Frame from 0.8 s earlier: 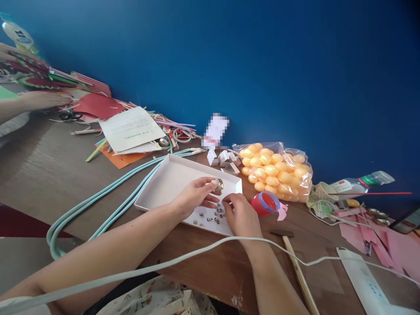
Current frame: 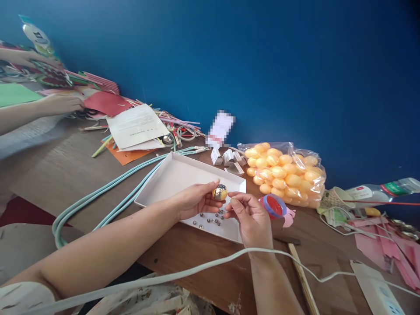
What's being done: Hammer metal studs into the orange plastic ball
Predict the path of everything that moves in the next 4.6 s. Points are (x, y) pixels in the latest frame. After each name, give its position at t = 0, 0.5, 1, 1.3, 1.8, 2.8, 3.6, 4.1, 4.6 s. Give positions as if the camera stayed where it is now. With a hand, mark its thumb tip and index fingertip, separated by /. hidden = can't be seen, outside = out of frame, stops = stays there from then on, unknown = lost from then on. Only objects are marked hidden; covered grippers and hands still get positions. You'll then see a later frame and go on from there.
left hand: (220, 180)/(225, 194) (221, 184)/(226, 188) (225, 191)/(229, 188) (225, 192)/(229, 189) (227, 192)/(229, 189) (227, 191)/(229, 186) (228, 192)/(228, 187) (230, 194)/(229, 187) (228, 191)/(229, 186)

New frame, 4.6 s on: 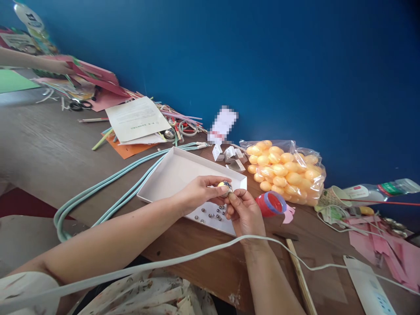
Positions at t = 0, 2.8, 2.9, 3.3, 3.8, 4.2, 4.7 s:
wooden-handled hammer: (297, 266) hidden (237, 244) (235, 247) (234, 243) (239, 246) (239, 245)

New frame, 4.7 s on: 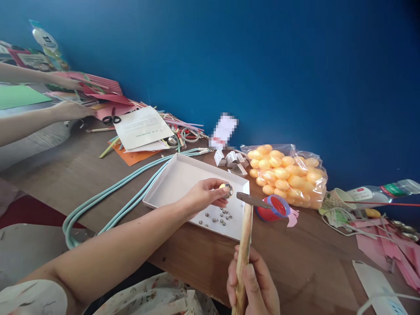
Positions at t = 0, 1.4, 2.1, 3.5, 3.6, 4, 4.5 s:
wooden-handled hammer: (244, 249) (245, 247) (261, 252) (291, 264) stops
studded orange plastic ball: (226, 190) (228, 190) (225, 189) (224, 188) (225, 190) (227, 192) (231, 201)
left hand: (234, 187)/(230, 188) (233, 186)/(232, 190) (231, 185)/(230, 188) (232, 185)/(229, 187) (231, 184)/(229, 187) (229, 186)/(231, 185) (236, 199)/(236, 193)
right hand: (246, 259)/(236, 251) (247, 260)/(238, 250) (264, 273)/(264, 264) (236, 214)/(232, 217) (237, 212)/(233, 214) (239, 207)/(239, 209) (239, 207)/(239, 207)

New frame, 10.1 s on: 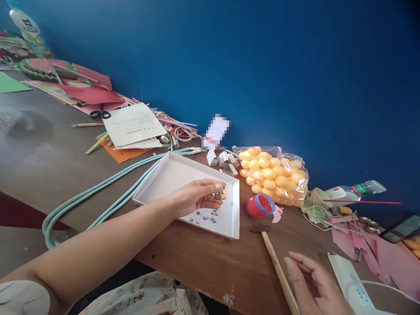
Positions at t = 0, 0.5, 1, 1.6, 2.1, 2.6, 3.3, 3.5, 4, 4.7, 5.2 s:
wooden-handled hammer: (275, 260) (273, 258) (250, 257) (231, 247) (236, 250) (233, 250) (240, 252) (236, 253) (231, 249) (228, 247) (255, 256)
right hand: (290, 261)/(292, 258) (277, 280)/(280, 277) (255, 274)/(242, 264) (237, 264)/(230, 258) (239, 264)/(230, 258) (236, 264)/(229, 258) (242, 266)/(236, 256) (241, 268)/(232, 258) (234, 265)/(227, 259) (233, 262)/(226, 258) unknown

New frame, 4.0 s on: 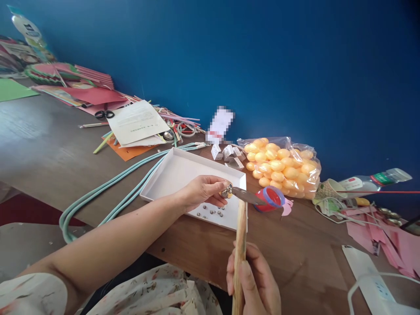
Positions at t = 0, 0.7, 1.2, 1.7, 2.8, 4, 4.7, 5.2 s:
wooden-handled hammer: (240, 243) (237, 241) (264, 250) (284, 256) stops
studded orange plastic ball: (226, 190) (224, 189) (226, 188) (227, 189) (219, 177) (224, 185) stops
left hand: (233, 183)/(231, 188) (232, 183)/(230, 187) (227, 180)/(229, 189) (225, 181)/(231, 191) (219, 166)/(222, 179) (224, 175)/(226, 187) (227, 177)/(227, 188) (232, 179)/(228, 190)

